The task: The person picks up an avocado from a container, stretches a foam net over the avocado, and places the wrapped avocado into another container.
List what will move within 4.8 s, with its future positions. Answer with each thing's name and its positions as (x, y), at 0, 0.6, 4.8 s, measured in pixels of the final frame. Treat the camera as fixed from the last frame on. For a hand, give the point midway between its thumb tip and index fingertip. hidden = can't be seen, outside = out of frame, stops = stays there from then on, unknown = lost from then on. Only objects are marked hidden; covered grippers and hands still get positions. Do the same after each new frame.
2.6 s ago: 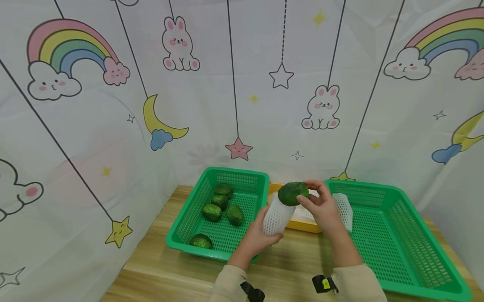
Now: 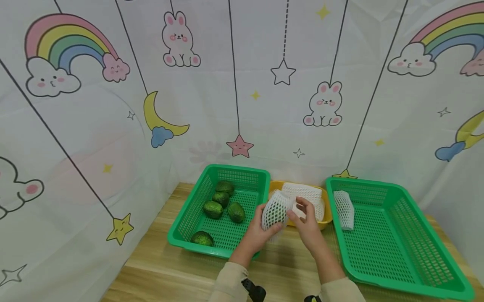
white foam net sleeve: (277, 210) (280, 218) (364, 214)
right hand: (287, 202) (280, 207) (333, 234)

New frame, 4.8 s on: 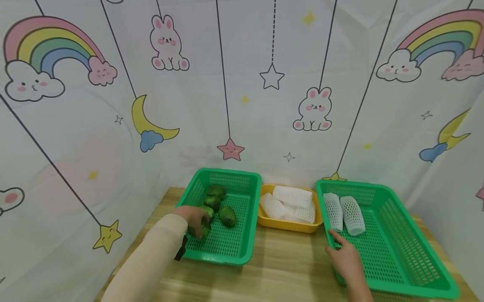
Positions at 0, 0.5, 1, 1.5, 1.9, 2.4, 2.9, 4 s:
green avocado: hidden (227, 215) (249, 207) (274, 215) (292, 219) (292, 232) (292, 249) (286, 242)
right hand: (323, 236) (323, 235) (323, 236) (323, 236) (323, 236) (323, 236) (323, 235) (288, 210)

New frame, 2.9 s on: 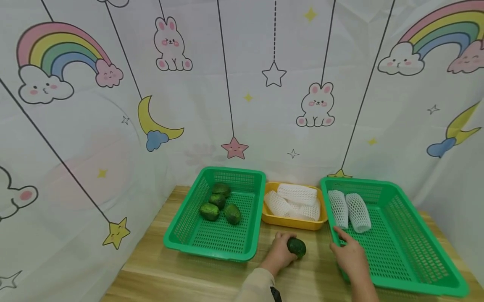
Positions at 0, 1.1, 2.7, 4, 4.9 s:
green avocado: (296, 247) (290, 239) (290, 239) hidden (283, 193)
white foam net sleeve: (277, 204) (280, 205) (286, 221) (271, 210) (273, 214)
left hand: (292, 244) (259, 226) (273, 225) (270, 219) (271, 219)
right hand: (327, 233) (292, 207) (297, 212) unknown

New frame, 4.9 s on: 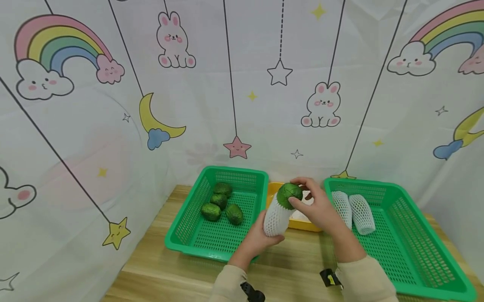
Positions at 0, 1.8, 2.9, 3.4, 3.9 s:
white foam net sleeve: (278, 216) hidden hidden (383, 215) (383, 215)
left hand: (274, 220) (276, 219) (276, 221) (276, 225) (244, 186)

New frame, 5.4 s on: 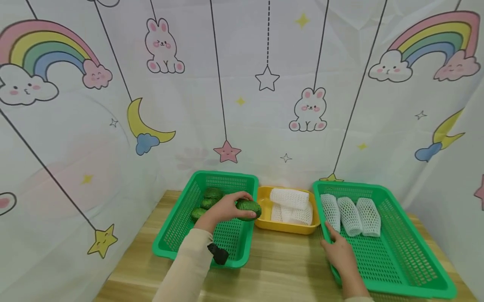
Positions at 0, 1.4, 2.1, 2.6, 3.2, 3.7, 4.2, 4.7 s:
green avocado: (249, 209) (290, 253) (286, 254) (286, 254) (286, 254) (286, 254) (285, 253) (280, 237)
white foam net sleeve: (290, 198) (290, 198) (290, 198) (284, 198) (282, 231) (287, 229) (265, 215) (263, 216)
left hand: (250, 208) (287, 247) (249, 224) (250, 225) (262, 208) (269, 229) (263, 222) (261, 221)
right hand: (319, 228) (320, 228) (309, 212) (295, 197) (285, 208) unknown

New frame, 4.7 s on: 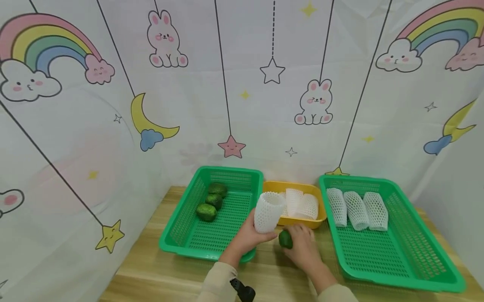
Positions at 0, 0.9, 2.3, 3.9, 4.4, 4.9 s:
green avocado: (287, 233) (277, 199) (266, 217) (265, 223) (267, 220) (354, 196)
white foam net sleeve: (269, 211) (268, 216) (267, 225) (264, 225) (266, 223) (354, 198)
left hand: (266, 217) (267, 217) (265, 213) (259, 206) (254, 202) (257, 205)

